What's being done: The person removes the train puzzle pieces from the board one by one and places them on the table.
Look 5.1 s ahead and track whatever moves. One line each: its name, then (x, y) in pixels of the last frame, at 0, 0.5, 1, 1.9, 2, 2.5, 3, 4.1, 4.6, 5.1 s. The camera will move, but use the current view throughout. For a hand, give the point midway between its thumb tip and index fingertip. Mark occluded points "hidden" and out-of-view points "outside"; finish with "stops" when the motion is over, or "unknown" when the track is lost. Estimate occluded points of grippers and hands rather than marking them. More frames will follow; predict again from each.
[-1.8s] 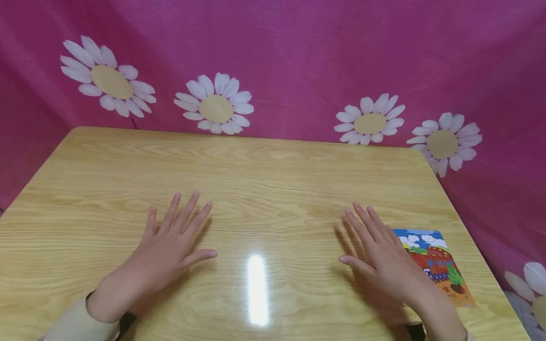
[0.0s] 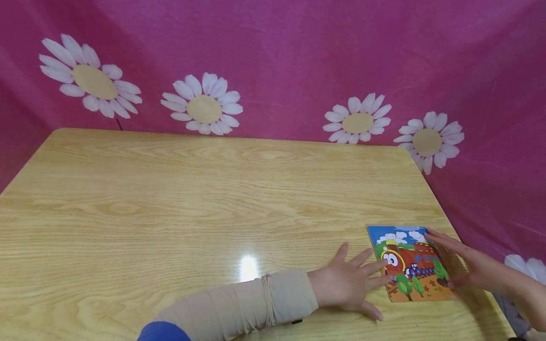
train puzzle board: (409, 263) (404, 261) (383, 257) (331, 240) (326, 238) (300, 233) (273, 227) (232, 216) (223, 213) (225, 213)
puzzle piece with cloud and red train roof: (422, 242) (416, 240) (396, 236) (347, 221) (342, 220) (318, 215) (290, 208) (251, 197) (244, 194) (245, 195)
puzzle piece with sky and white smoke: (402, 239) (397, 237) (378, 233) (328, 217) (323, 216) (298, 211) (270, 205) (233, 194) (225, 193) (226, 192)
corner puzzle piece with sky and chimney: (382, 240) (377, 238) (358, 233) (309, 217) (303, 216) (278, 213) (251, 207) (213, 196) (205, 194) (205, 192)
puzzle piece with red carriage and treetop: (430, 262) (424, 261) (403, 256) (349, 239) (344, 238) (319, 233) (292, 227) (252, 215) (242, 212) (245, 212)
puzzle piece with red boiler and blue wheels: (409, 263) (404, 262) (383, 257) (330, 239) (324, 237) (299, 233) (272, 226) (232, 215) (223, 212) (225, 210)
left hand: (389, 292) (381, 289) (358, 282) (304, 259) (299, 258) (274, 254) (247, 248) (211, 231) (204, 228) (206, 226)
right hand: (430, 257) (424, 256) (405, 252) (356, 238) (350, 236) (326, 229) (301, 221) (263, 210) (255, 208) (256, 202)

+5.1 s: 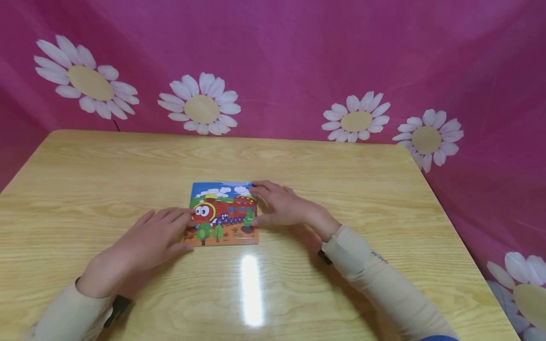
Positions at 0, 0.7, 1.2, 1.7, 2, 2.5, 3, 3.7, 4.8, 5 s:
puzzle piece with cloud and red train roof: (243, 195) (243, 195) (243, 195) (242, 194) (243, 194) (267, 193) (293, 193) (325, 193) (335, 196) (335, 196)
left hand: (204, 227) (240, 222) (237, 224) unknown
right hand: (255, 203) (256, 193) (254, 190) (251, 186) (252, 186) (276, 185) (302, 186) (331, 189) (338, 184) (321, 181)

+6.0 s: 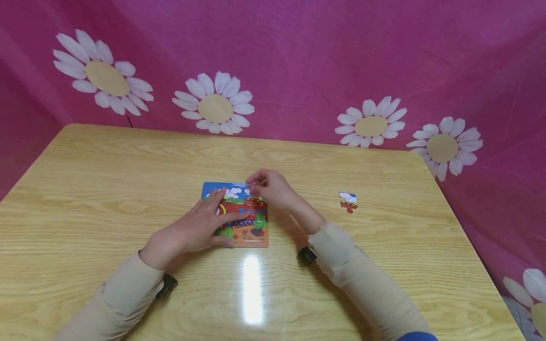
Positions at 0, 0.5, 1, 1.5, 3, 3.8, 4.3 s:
puzzle piece with sky and white smoke: (235, 193) (235, 193) (234, 193) (235, 195) (290, 191) (320, 193) (322, 196)
right hand: (254, 186) (252, 184) (244, 189) (244, 189) (297, 187) (325, 191) (327, 193)

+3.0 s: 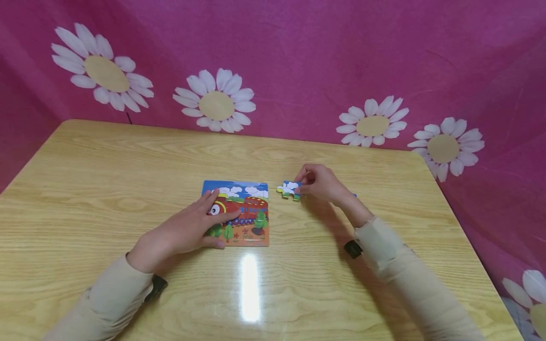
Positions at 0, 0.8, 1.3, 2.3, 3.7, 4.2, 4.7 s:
puzzle piece with sky and white smoke: (291, 190) (321, 193) (323, 195) hidden (324, 197) stops
left hand: (239, 227) (239, 227) (238, 227) (237, 224) (227, 226) stops
right hand: (298, 186) (326, 190) (327, 193) (285, 184) (229, 185) (227, 184) (231, 181)

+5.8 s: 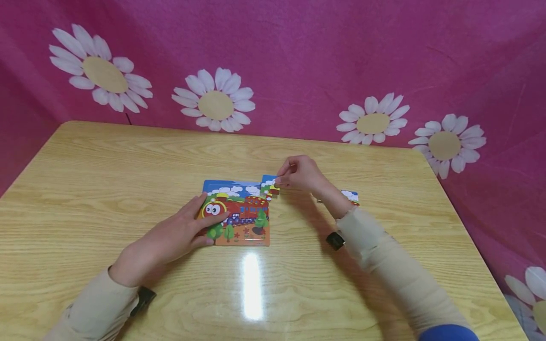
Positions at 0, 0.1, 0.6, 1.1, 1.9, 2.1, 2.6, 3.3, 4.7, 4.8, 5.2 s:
corner puzzle piece with sky and chimney: (270, 187) (275, 186) (293, 188) (299, 193) stops
puzzle piece with red carriage and treetop: (256, 213) (256, 213) (256, 213) (256, 213) (256, 213) (256, 213) (256, 213) (254, 210) (292, 211) (298, 211) (321, 213)
left hand: (228, 226) (228, 225) (227, 225) (228, 226) (228, 226) (229, 226) (250, 238) stops
right hand: (281, 179) (286, 179) (303, 180) (307, 186) (296, 185) (285, 189) (267, 200) (264, 203) (302, 204) (308, 204) (330, 206)

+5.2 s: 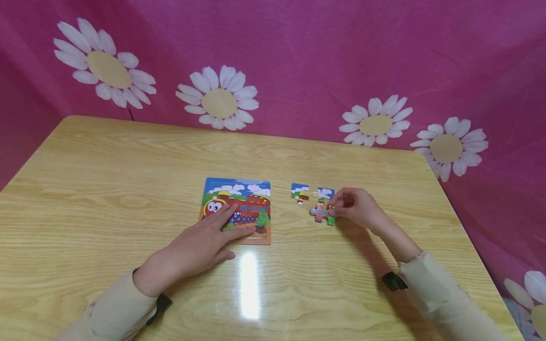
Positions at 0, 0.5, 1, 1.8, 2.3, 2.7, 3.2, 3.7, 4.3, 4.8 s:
puzzle piece with red carriage and treetop: (323, 213) (348, 217) (354, 222) (356, 223) (356, 223) (356, 223) (356, 223) (356, 223) (356, 223) hidden
puzzle piece with red boiler and blue wheels: (237, 211) (237, 211) (237, 211) (237, 211) (237, 211) (237, 211) (237, 211) (234, 210) (245, 211) (285, 210)
right hand: (331, 207) (354, 210) (359, 215) (339, 213) (288, 202) (260, 196) (249, 194) (242, 195) (254, 194) (294, 196)

